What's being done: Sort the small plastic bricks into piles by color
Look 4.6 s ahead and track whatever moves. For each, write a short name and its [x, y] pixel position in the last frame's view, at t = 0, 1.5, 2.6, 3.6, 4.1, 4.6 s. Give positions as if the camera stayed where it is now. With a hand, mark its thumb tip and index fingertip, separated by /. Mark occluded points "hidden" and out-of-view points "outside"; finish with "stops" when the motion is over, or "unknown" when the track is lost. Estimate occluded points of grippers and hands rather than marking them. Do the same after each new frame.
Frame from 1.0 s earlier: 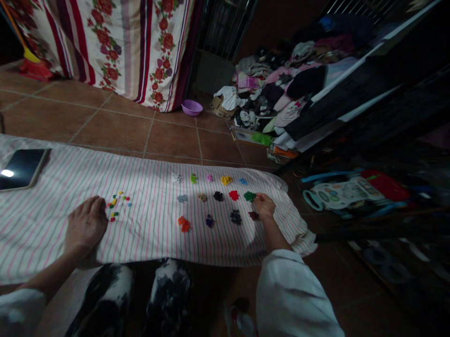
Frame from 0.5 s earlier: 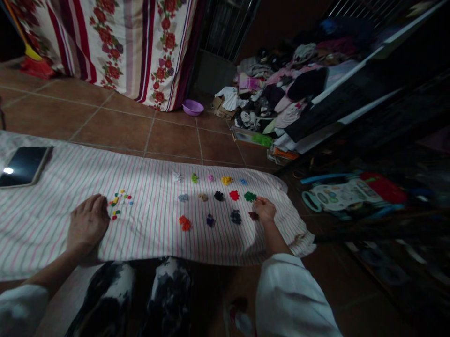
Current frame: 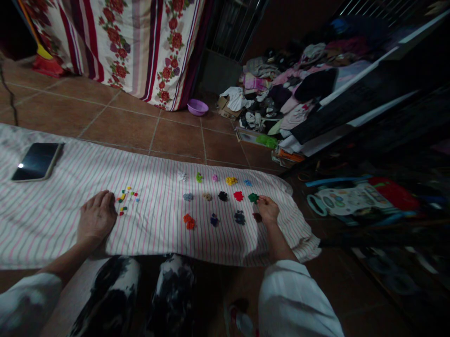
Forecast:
white brick: hidden [128, 191] [130, 192] [157, 182] [183, 172] [185, 173]
right hand: [261, 198]/[257, 198] [129, 193]/[127, 189] [133, 194]/[128, 192] [159, 183]/[155, 182] [185, 173]/[181, 170] [187, 174]/[184, 171]

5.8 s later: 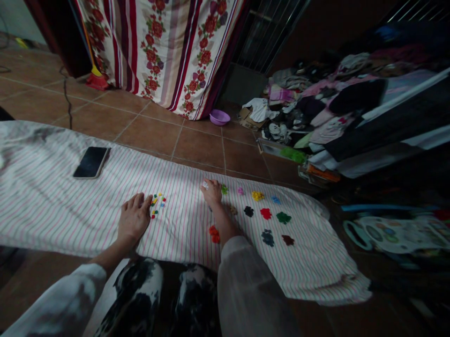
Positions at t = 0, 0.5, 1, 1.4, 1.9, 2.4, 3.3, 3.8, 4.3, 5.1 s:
right hand: [202, 187]/[203, 180] [205, 193]/[203, 181] [203, 191]/[202, 181] [204, 191]/[203, 182] [214, 186]/[212, 181] [222, 193]/[218, 187] [222, 193]/[221, 186] [226, 196]/[221, 187] [242, 192]/[237, 186] [218, 209]/[211, 204]

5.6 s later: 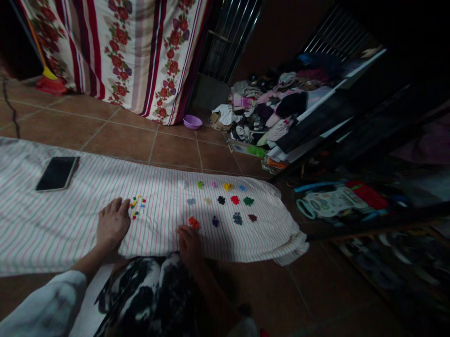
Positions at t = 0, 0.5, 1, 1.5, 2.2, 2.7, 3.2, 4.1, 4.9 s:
green brick: [137, 213] [137, 213] [138, 213] [139, 213] [146, 220] [158, 220] [198, 216] [252, 212] [252, 206]
left hand: [126, 210]/[128, 201] [125, 219]/[127, 206] stops
right hand: [182, 236]/[174, 232] [155, 225]/[148, 218] [140, 215]/[134, 209] [143, 216]/[139, 213] [147, 220]/[146, 223] [159, 219]/[158, 221] unknown

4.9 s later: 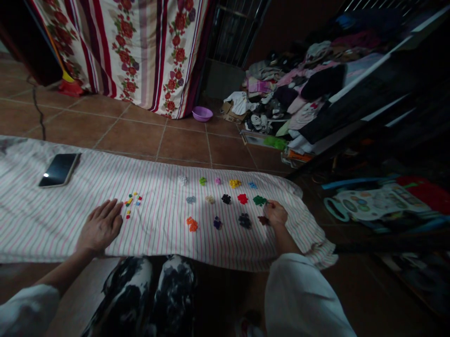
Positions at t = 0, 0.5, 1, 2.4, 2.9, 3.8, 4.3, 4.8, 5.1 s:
yellow brick: [131, 199] [131, 199] [131, 199] [129, 200] [130, 198] [209, 187] [239, 183] stops

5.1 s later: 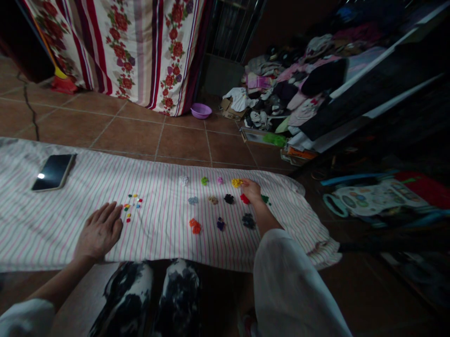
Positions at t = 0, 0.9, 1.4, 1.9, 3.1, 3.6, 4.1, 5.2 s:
yellow brick: [129, 205] [129, 205] [129, 205] [128, 206] [147, 200] [206, 189] [241, 185] [241, 183]
right hand: [243, 185]/[239, 181] [220, 182]/[216, 179] [153, 205]/[146, 205] [129, 209]/[125, 208] [147, 202]/[145, 204] [208, 191]/[203, 188] [242, 186]/[240, 183] [243, 185]/[239, 181]

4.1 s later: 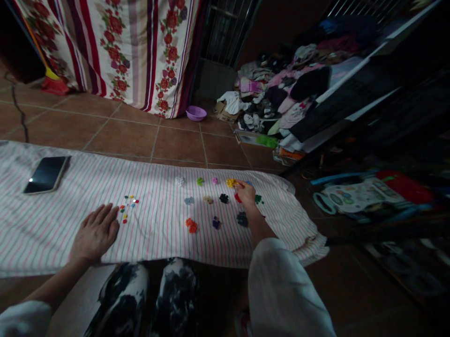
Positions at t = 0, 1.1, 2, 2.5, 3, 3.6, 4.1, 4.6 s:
yellow brick: [125, 216] [125, 216] [125, 216] [125, 216] [125, 215] [137, 211] [137, 212] [174, 197]
right hand: [236, 186]/[234, 183] [237, 185]/[234, 182] [163, 204]/[157, 204] [129, 217]/[121, 217] [125, 215]/[125, 214] [137, 214]/[136, 213] [139, 214]/[137, 214] [175, 198]/[172, 203]

